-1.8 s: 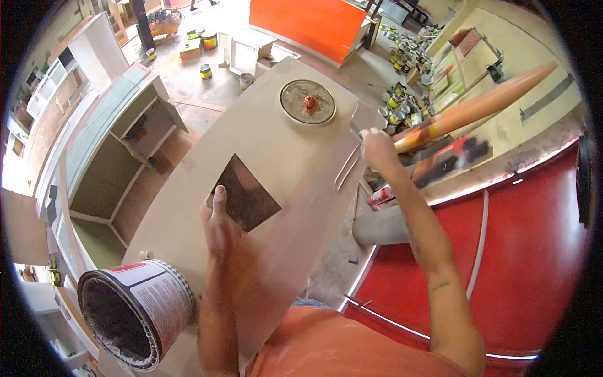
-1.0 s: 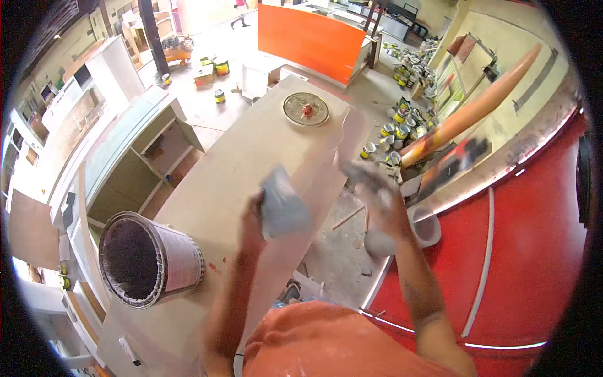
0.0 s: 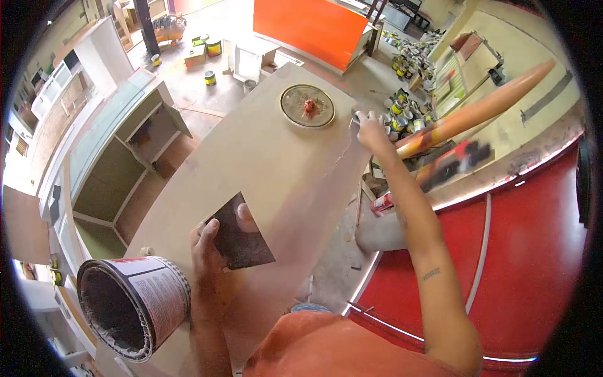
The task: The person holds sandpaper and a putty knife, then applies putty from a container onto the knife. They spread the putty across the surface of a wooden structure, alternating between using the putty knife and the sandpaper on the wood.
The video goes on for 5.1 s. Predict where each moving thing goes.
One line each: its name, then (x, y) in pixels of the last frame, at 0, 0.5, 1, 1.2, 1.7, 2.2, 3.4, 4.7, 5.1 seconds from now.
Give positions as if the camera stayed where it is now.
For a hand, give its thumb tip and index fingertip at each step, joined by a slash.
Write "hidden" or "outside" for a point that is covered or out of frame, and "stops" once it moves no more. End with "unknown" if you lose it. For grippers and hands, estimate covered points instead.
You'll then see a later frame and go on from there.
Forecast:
dark rectangular scraper plate with a putty blob: (240, 234) (237, 235) (257, 256) (321, 290) (244, 238) (244, 236) (243, 263) (319, 324) (342, 331)
flat metal putty scraper: (356, 123) (323, 178) (354, 242) (350, 296) (366, 107) (331, 160) (362, 112) (362, 349) (414, 299)
left hand: (214, 222)/(227, 213) (214, 222)/(227, 213) (231, 242)/(252, 229) (290, 270)/(310, 255) (221, 225)/(233, 216) (223, 224)/(236, 214) (216, 254)/(224, 243) (291, 311)/(316, 294) (316, 323)/(336, 303)
right hand: (364, 129)/(359, 113) (329, 196)/(329, 173) (347, 262)/(336, 245) (334, 297)/(339, 284) (368, 117)/(361, 104) (341, 167)/(331, 153) (365, 123)/(361, 108) (353, 349)/(360, 345) (414, 311)/(413, 289)

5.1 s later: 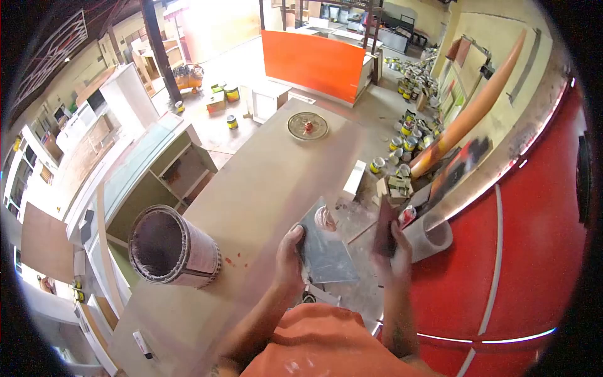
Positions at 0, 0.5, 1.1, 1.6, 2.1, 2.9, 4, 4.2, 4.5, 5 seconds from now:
dark rectangular scraper plate with a putty blob: (325, 247) (323, 234) (309, 201) (273, 181) (271, 179) (271, 179) (284, 184) (293, 196) (287, 178) (285, 175)
flat metal putty scraper: (384, 227) (387, 225) (388, 214) (358, 125) (349, 128) (355, 121) (302, 189) (320, 163) (355, 118) (338, 140)
left hand: (302, 230)/(318, 224) (300, 233)/(315, 222) (307, 218)/(308, 196) (255, 172)/(261, 170) (257, 171)/(262, 171) (257, 172)/(262, 172) (273, 171)/(289, 170) (274, 175)/(292, 173) (268, 167)/(277, 167) (267, 163)/(276, 164)
right hand: (387, 239)/(382, 220) (401, 224)/(394, 218) (404, 207)/(398, 197) (360, 129)/(359, 125) (354, 132)/(352, 129) (356, 126)/(352, 124) (301, 198)/(294, 180) (328, 166)/(317, 153) (356, 128)/(352, 116) (345, 149)/(339, 136)

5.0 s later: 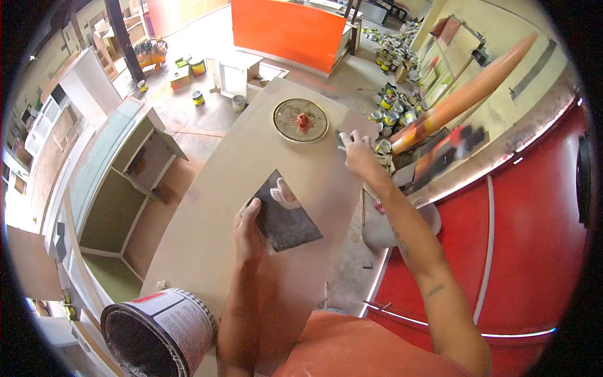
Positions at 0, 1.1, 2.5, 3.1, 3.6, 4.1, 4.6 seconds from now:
dark rectangular scraper plate with a putty blob: (284, 215) (398, 291) outside outside outside (247, 342) (260, 370)
flat metal putty scraper: (343, 141) (448, 284) outside (333, 353) outside (202, 230) (189, 215)
left hand: (256, 201)/(268, 195) (374, 302)/(380, 272) outside outside outside (254, 363)/(251, 357) outside/(260, 376)
right hand: (352, 153)/(344, 135) (460, 290)/(456, 267) outside (343, 357)/(325, 348) outside (223, 228)/(203, 219) (212, 211)/(188, 205)

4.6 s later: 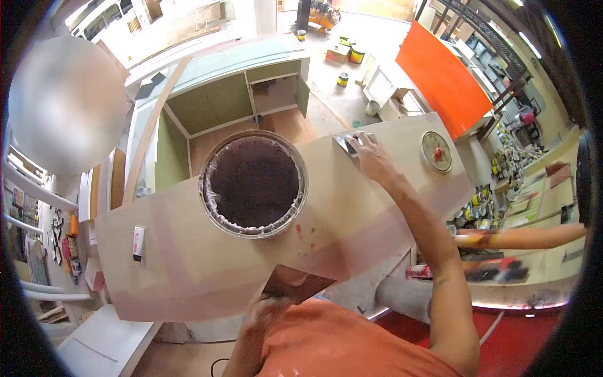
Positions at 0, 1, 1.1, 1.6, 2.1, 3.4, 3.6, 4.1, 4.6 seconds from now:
dark rectangular scraper plate with a putty blob: (295, 285) (323, 284) (325, 280) (382, 279) (432, 237) (380, 177) (378, 179) (380, 180) (366, 280)
flat metal putty scraper: (346, 143) (357, 150) (375, 148) (412, 240) (453, 246) (432, 119) (433, 120) (449, 153) (410, 287)
left hand: (285, 303)/(287, 290) (295, 276)/(309, 269) (300, 268)/(316, 264) (366, 254)/(377, 244) (422, 250)/(434, 230) (371, 164)/(375, 167) (368, 166)/(372, 167) (373, 165)/(382, 172) (343, 253)/(369, 258)
right hand: (364, 154)/(352, 137) (371, 156)/(360, 146) (388, 158)/(374, 147) (410, 256)/(413, 242) (463, 256)/(456, 239) (442, 125)/(433, 115) (446, 124)/(437, 119) (444, 166)/(446, 149) (404, 304)/(401, 266)

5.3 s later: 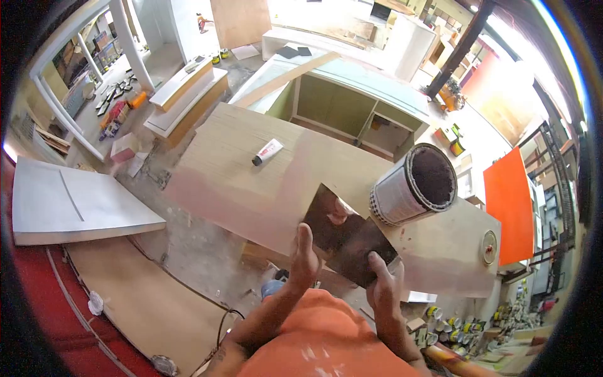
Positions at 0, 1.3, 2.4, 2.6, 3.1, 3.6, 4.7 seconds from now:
dark rectangular scraper plate with a putty blob: (329, 220) (246, 185) (250, 239) (257, 243) (244, 267) (233, 256) (246, 227)
flat metal putty scraper: (363, 253) (300, 143) (271, 223) (267, 222) (299, 136) (272, 199) (325, 211)
left hand: (298, 225)/(315, 218) (218, 172)/(235, 174) (227, 224)/(248, 217) (231, 228)/(250, 220) (219, 255)/(235, 244) (210, 246)/(222, 237) (248, 247)/(248, 227)
right hand: (377, 256)/(377, 242) (310, 152)/(306, 146) (270, 244)/(258, 222) (276, 246)/(260, 227) (307, 141)/(306, 138) (281, 208)/(281, 199) (335, 224)/(327, 220)

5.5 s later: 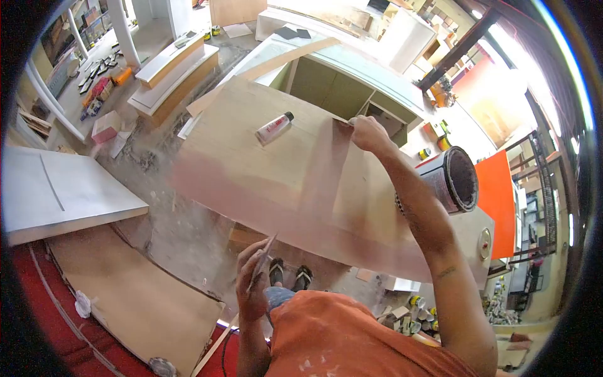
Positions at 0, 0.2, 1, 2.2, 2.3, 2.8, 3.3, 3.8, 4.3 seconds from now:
dark rectangular scraper plate with a putty blob: (263, 261) (249, 262) (248, 262) (296, 262) (304, 263) (296, 273) (268, 262) (277, 268) (318, 285)
flat metal putty scraper: (344, 123) (345, 134) (357, 130) (339, 280) (338, 276) (341, 121) (326, 182) (326, 229) (336, 237)
left hand: (267, 270)/(264, 253) (252, 276)/(236, 256) (249, 275)/(235, 261) (275, 251)/(295, 240) (281, 253)/(298, 241) (269, 266)/(283, 251) (240, 253)/(251, 238) (251, 258)/(265, 245) (293, 271)/(305, 254)
right hand: (357, 130)/(351, 127) (360, 142)/(356, 138) (365, 137)/(359, 133) (341, 287)/(330, 268) (338, 286)/(329, 269) (354, 130)/(346, 121) (343, 191)/(333, 181) (346, 233)/(330, 221) (346, 259)/(331, 247)

